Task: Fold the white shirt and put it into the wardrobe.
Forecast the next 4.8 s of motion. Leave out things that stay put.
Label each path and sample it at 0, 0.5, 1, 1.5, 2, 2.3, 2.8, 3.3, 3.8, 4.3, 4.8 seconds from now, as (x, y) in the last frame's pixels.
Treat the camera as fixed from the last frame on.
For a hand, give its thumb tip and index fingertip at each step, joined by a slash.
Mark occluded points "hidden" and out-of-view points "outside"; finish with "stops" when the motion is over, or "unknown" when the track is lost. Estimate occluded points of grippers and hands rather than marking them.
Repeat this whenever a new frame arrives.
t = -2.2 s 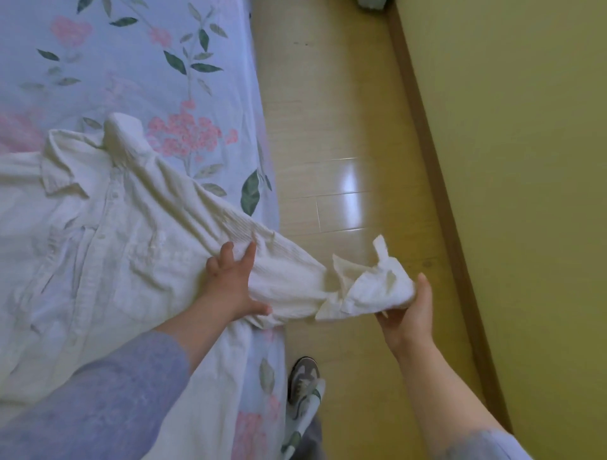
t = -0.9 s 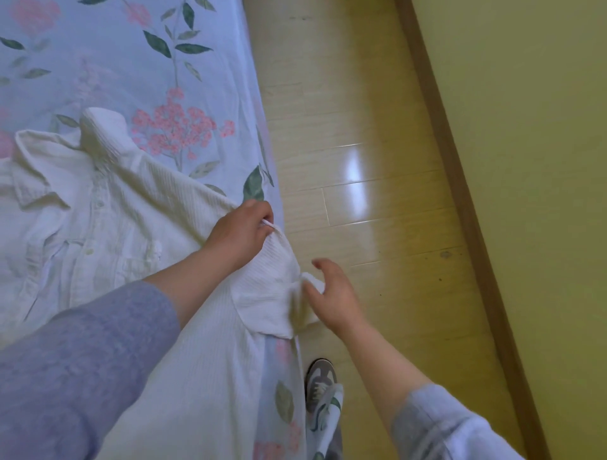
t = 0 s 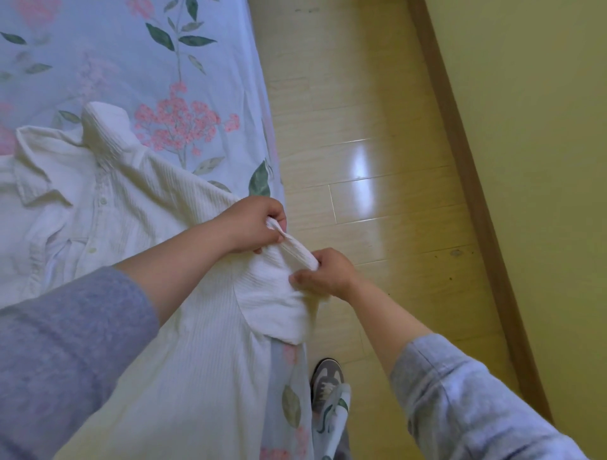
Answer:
white shirt: (123, 251) (127, 264) (90, 371) outside outside (5, 370) (10, 351) outside (3, 337) (11, 341) (21, 358)
left hand: (280, 236)/(283, 232) (273, 219)/(266, 221) (305, 323)/(301, 311) (114, 368)/(121, 379) outside (57, 368)/(46, 376) (46, 354)/(58, 333) outside (70, 311)/(3, 280) (79, 306)/(30, 275) (56, 348)/(46, 334)
right hand: (291, 278)/(302, 278) (362, 343)/(378, 332) (439, 331)/(451, 382) (140, 353)/(150, 348) (161, 335)/(176, 296) (196, 343)/(194, 323) (218, 344)/(224, 343) (183, 297)/(200, 255) (189, 306)/(196, 298) (195, 340)/(217, 239) (153, 319)/(164, 284)

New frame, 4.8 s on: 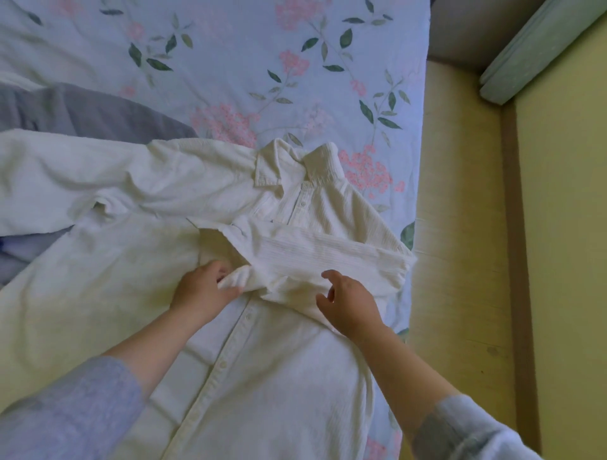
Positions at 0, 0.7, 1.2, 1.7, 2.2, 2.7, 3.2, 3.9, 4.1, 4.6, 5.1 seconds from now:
white shirt: (218, 285) (169, 295) (186, 294) (105, 262) (47, 253) (144, 263) (194, 277) (197, 277) (206, 278) (246, 255) (248, 249)
left hand: (239, 286)/(229, 273) (171, 254)/(164, 262) (133, 269)/(126, 270) outside outside (115, 208)/(139, 177) (176, 266)/(172, 232) (197, 238)/(192, 237) (213, 222)/(207, 213) (234, 186)/(233, 134) (244, 166)/(234, 158)
right hand: (319, 292)/(324, 269) (258, 301)/(267, 260) (218, 272)/(227, 249) (149, 235)/(148, 242) (104, 220)/(97, 227) (218, 202)/(206, 206) (268, 240)/(278, 246) (275, 245)/(278, 238) (283, 257)/(291, 273) (320, 192)/(351, 171) (338, 197)/(348, 205)

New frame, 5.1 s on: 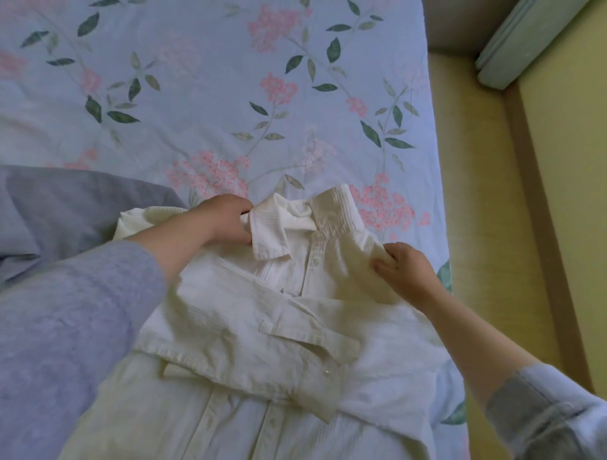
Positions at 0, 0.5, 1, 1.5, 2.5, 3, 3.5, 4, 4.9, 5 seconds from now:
white shirt: (275, 341) (230, 384) outside outside outside (251, 403) (261, 368) (254, 368) (263, 428) (264, 431)
left hand: (259, 234)/(246, 227) (202, 245)/(177, 251) outside outside (180, 439)/(176, 359) (216, 296)/(209, 244) (215, 386)/(219, 346) (151, 436)/(172, 424) (102, 312)/(101, 328) (112, 292)/(112, 311)
right hand: (375, 261)/(389, 269) (390, 290)/(398, 296) outside outside (296, 459)/(314, 443) (363, 310)/(385, 278) (287, 443)/(295, 372) (314, 446)/(300, 394) (224, 401)/(221, 361) (210, 376)/(208, 338)

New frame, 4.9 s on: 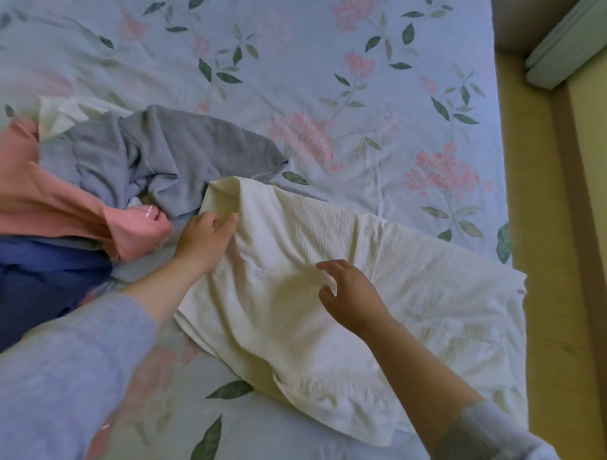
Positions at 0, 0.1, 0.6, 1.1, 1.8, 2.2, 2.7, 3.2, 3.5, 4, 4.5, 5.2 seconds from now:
white shirt: (351, 304) (351, 308) (320, 283) (325, 269) (328, 288) (327, 286) (330, 283) (353, 303) (419, 310) (434, 331) (421, 333) (424, 330)
left hand: (234, 213)/(225, 229) (239, 201)/(229, 220) (235, 190)/(232, 176) (236, 229)/(236, 240) (190, 229)/(193, 233) (222, 248)/(182, 245) (223, 244)/(212, 228) (317, 263)/(312, 226) (453, 307)/(448, 254) (468, 339)/(476, 341) (419, 320)/(421, 302) (399, 311)/(396, 281)
right hand: (323, 282)/(317, 258) (312, 264)/(307, 242) (287, 239)/(283, 221) (277, 234)/(282, 213) (266, 246)/(259, 226) (300, 265)/(316, 243) (311, 266)/(315, 262) (384, 329)/(385, 317) (499, 369)/(489, 353) (517, 366)/(519, 367) (480, 325)/(478, 323) (500, 320)/(501, 336)

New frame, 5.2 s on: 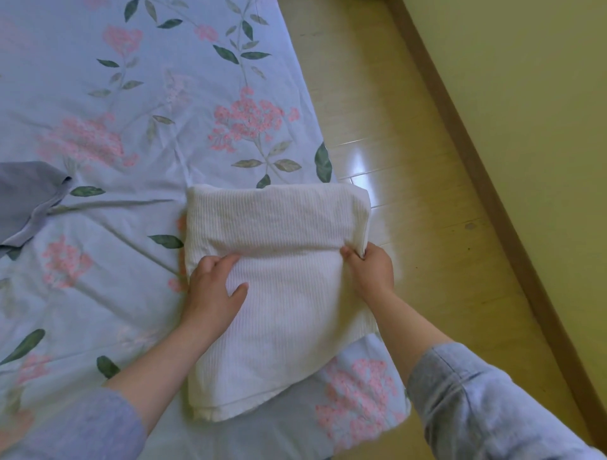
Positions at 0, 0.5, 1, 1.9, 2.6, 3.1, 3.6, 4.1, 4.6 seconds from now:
white shirt: (277, 289) (276, 287) (280, 291) (268, 282) (222, 286) (263, 283) (272, 287) (266, 294) outside
left hand: (244, 283)/(234, 255) (283, 278)/(277, 229) (278, 260)/(267, 228) (291, 316)/(276, 246) (181, 296)/(186, 286) (203, 298)/(198, 289) (200, 292)/(207, 291) (189, 271)/(189, 262) outside
right hand: (346, 244)/(351, 258) (342, 262)/(359, 265) (346, 263)/(346, 265) (310, 252)/(304, 248) (207, 261)/(215, 264) (322, 270)/(333, 266) (338, 280)/(346, 281) (342, 253)/(337, 259) (62, 31)/outside

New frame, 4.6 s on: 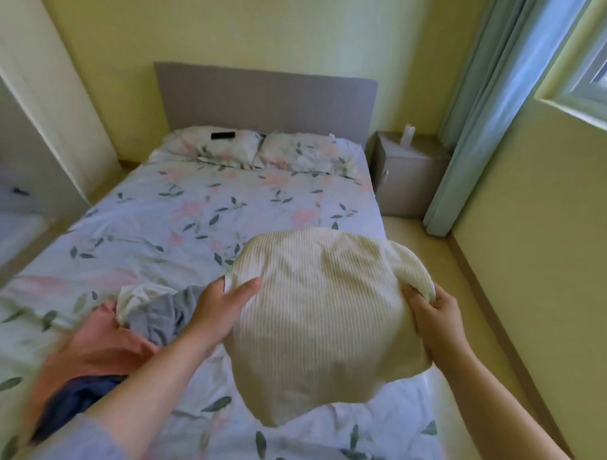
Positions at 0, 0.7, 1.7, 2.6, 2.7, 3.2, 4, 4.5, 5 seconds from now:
white shirt: (324, 318) hidden hidden (277, 431) (275, 431) (275, 434) (275, 444) (276, 447) (267, 442)

